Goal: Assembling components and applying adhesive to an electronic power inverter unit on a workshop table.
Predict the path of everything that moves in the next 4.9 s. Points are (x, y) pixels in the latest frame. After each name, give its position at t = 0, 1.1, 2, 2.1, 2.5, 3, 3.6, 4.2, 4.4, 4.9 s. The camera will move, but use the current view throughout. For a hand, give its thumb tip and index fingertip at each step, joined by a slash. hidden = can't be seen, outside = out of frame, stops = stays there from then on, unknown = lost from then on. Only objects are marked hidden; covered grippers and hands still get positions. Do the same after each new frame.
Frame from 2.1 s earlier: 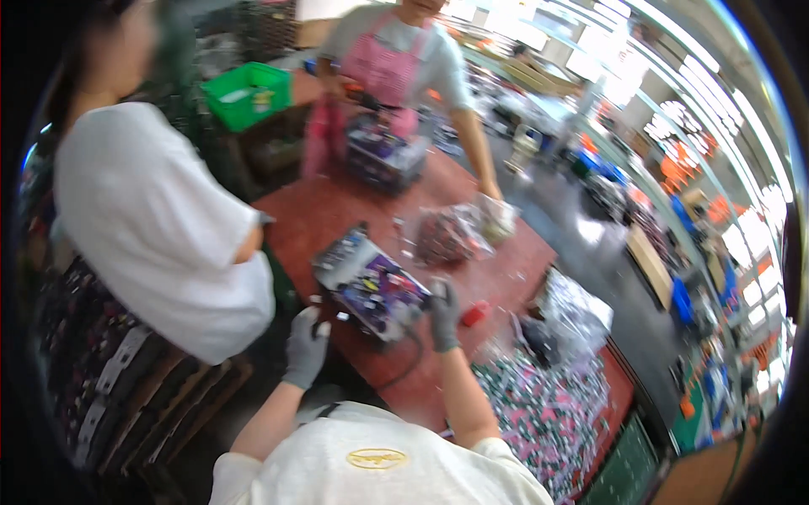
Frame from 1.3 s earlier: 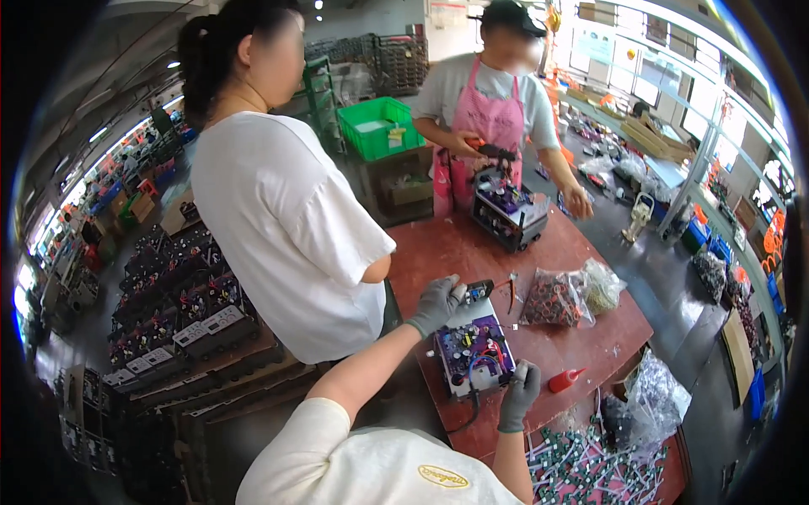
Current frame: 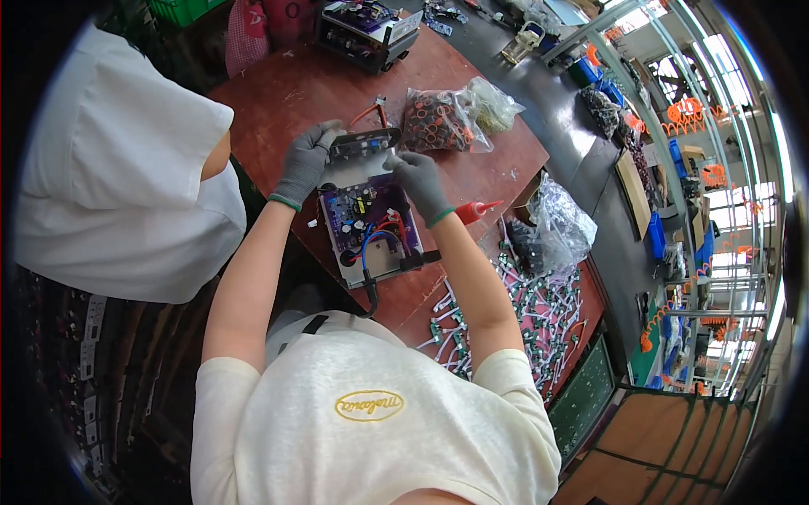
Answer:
left hand: (332, 131)/(339, 123) (336, 135)/(342, 128) (336, 136)/(342, 129) (336, 137)/(342, 129) (337, 137)/(343, 129) (360, 149)/(359, 132) (379, 154)/(369, 128) stops
right hand: (389, 156)/(385, 167) (387, 160)/(394, 167) (387, 161)/(395, 168) (388, 162)/(395, 169) (389, 160)/(396, 167) (389, 159)/(397, 164) (389, 155)/(396, 148) (389, 157)/(390, 123) stops

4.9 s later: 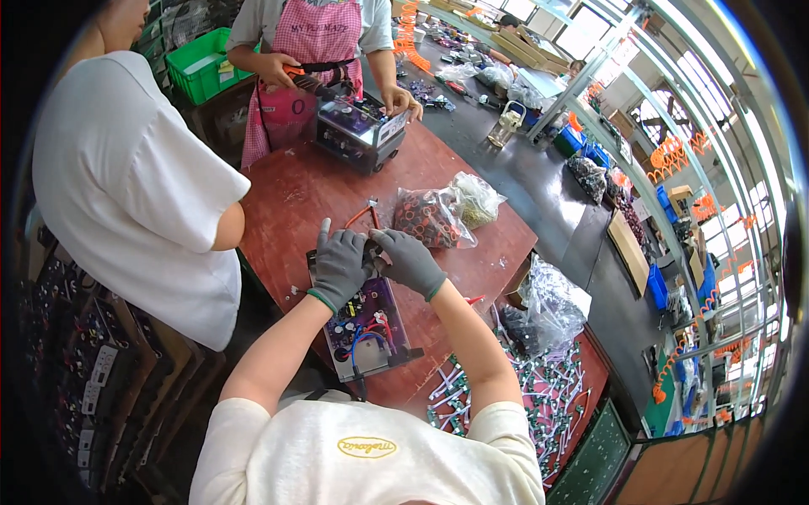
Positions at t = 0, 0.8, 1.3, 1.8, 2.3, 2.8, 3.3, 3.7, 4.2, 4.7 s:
left hand: (372, 260)/(363, 235) (291, 266)/(279, 249) (300, 354)/(295, 343) (296, 354)/(293, 346) (284, 302)/(285, 293) (296, 293)/(301, 286) (305, 303)/(309, 295) (311, 293)/(314, 279) (304, 293)/(307, 288) (317, 306)/(318, 311)
right hand: (382, 260)/(373, 233) (423, 290)/(424, 276) (422, 327)/(421, 317) (426, 330)/(423, 320) (426, 334)/(423, 328) (377, 318)/(387, 306) (342, 282)/(347, 277) (320, 301)/(317, 287) (320, 302)/(318, 292) (326, 299)/(325, 291)

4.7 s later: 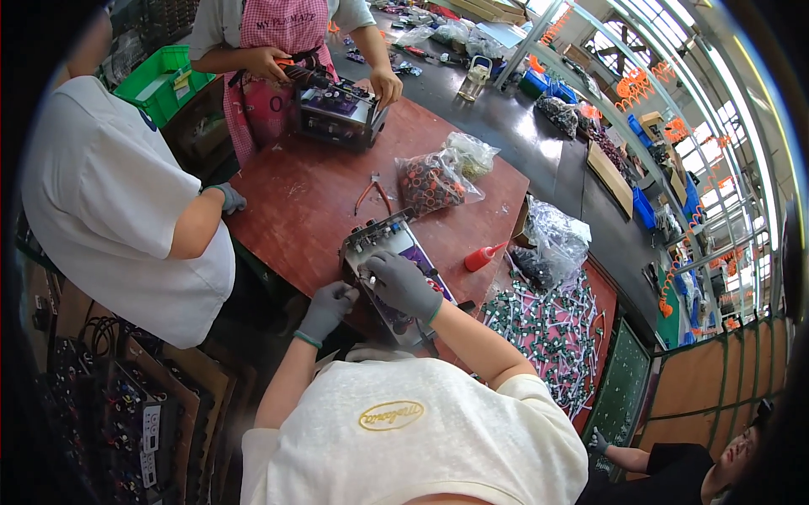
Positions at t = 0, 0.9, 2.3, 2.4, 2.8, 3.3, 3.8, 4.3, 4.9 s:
left hand: (355, 289)/(355, 294) (365, 267)/(367, 258) (366, 246)/(358, 220) (369, 246)/(363, 220) (369, 246)/(370, 225) (373, 247)/(369, 243) (367, 237)/(365, 218) (373, 241)/(371, 218) (375, 241)/(375, 220)
right hand: (369, 280)/(366, 272) (373, 265)/(370, 254) (392, 248)/(398, 245) (392, 248)/(397, 245) (389, 250)/(389, 245) (378, 260)/(382, 251) (393, 247)/(399, 245) stops

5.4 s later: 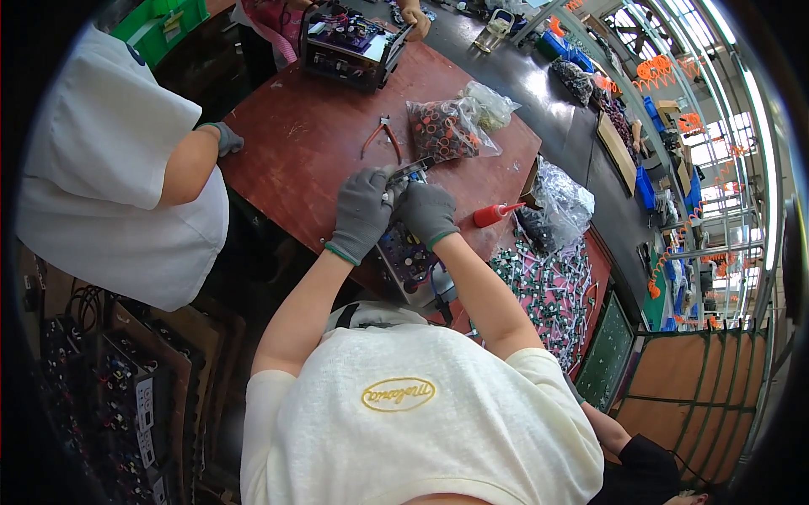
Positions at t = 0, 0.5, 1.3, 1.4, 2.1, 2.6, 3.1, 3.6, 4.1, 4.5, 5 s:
left hand: (389, 189)/(390, 167) (386, 190)/(389, 168) (387, 190)/(389, 167) (389, 188)/(389, 167) (395, 190)/(384, 166) (397, 185)/(379, 169) (393, 187)/(378, 169) (394, 188)/(380, 170) (399, 190)/(395, 172) (390, 196)/(385, 168) (372, 190)/(361, 168)
right hand: (401, 198)/(410, 201) (398, 197)/(410, 202) (401, 201)/(410, 201) (399, 201)/(409, 201) (419, 191)/(425, 184) (412, 188)/(417, 149) (409, 193)/(411, 154) (410, 190)/(412, 153) (408, 199)/(407, 185) (386, 212)/(382, 200) (402, 200)/(399, 197)

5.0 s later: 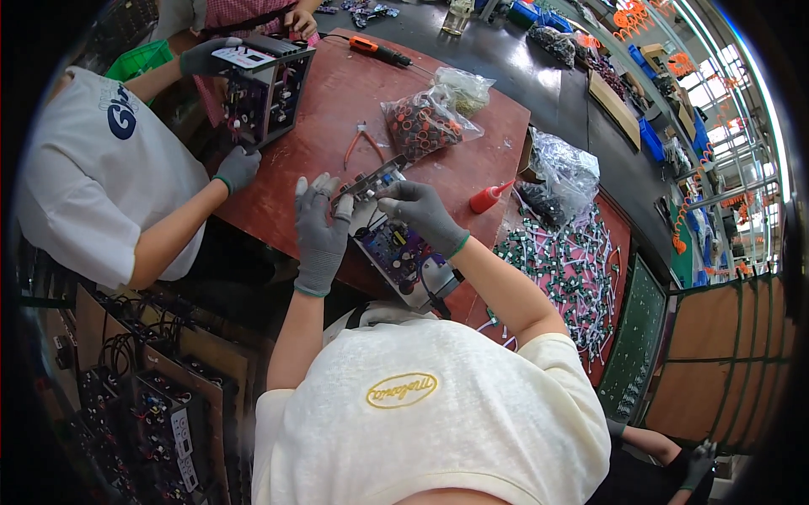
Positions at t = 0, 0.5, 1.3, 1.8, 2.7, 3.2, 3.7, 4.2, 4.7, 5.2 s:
left hand: (348, 201)/(334, 181) (369, 193)/(350, 170) (377, 184)/(360, 170) (376, 186)/(361, 172) (322, 236)/(329, 225) (327, 239)/(328, 221) (337, 238)/(333, 215) (345, 225)/(333, 197) (344, 218)/(333, 190) (345, 216)/(333, 189)
right hand: (382, 204)/(380, 201) (390, 195)/(399, 189) (387, 194)/(396, 187) (382, 192)/(390, 186) (359, 236)/(355, 225) (354, 237)/(353, 226) (359, 228)/(360, 220) (367, 222)/(374, 222) stops

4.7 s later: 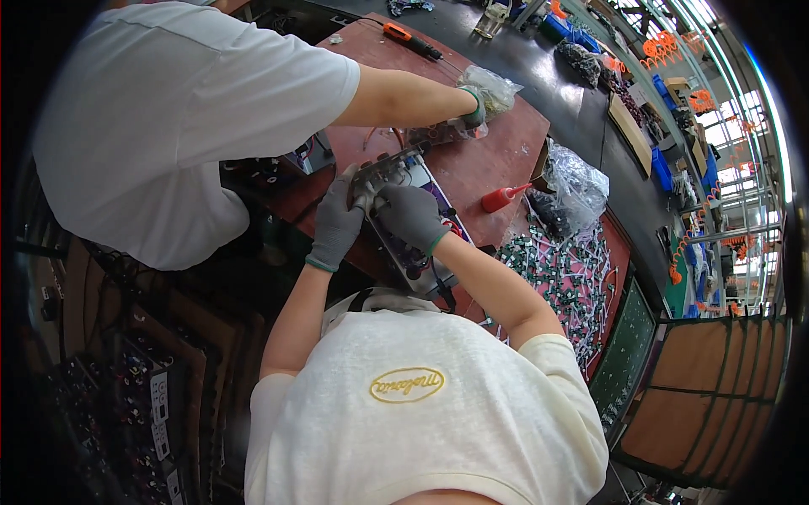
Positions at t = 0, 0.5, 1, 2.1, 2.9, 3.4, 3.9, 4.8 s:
open inverter unit with purple circuit board: (412, 222) (411, 221) (410, 223) (418, 224) (439, 226) stops
left hand: (360, 195)/(353, 166) (361, 194)/(353, 165) (363, 194)/(356, 166) (381, 191)/(370, 173) (403, 192)/(395, 191) (407, 195)/(396, 198) (408, 193)/(397, 195) (410, 203)/(403, 198)
right hand: (381, 202)/(384, 201) (381, 199)/(385, 200) (379, 199)/(385, 199) (487, 227)/(477, 223) (476, 227)/(467, 234) (436, 188)/(441, 189) (438, 186)/(442, 179) (427, 199)/(425, 194)

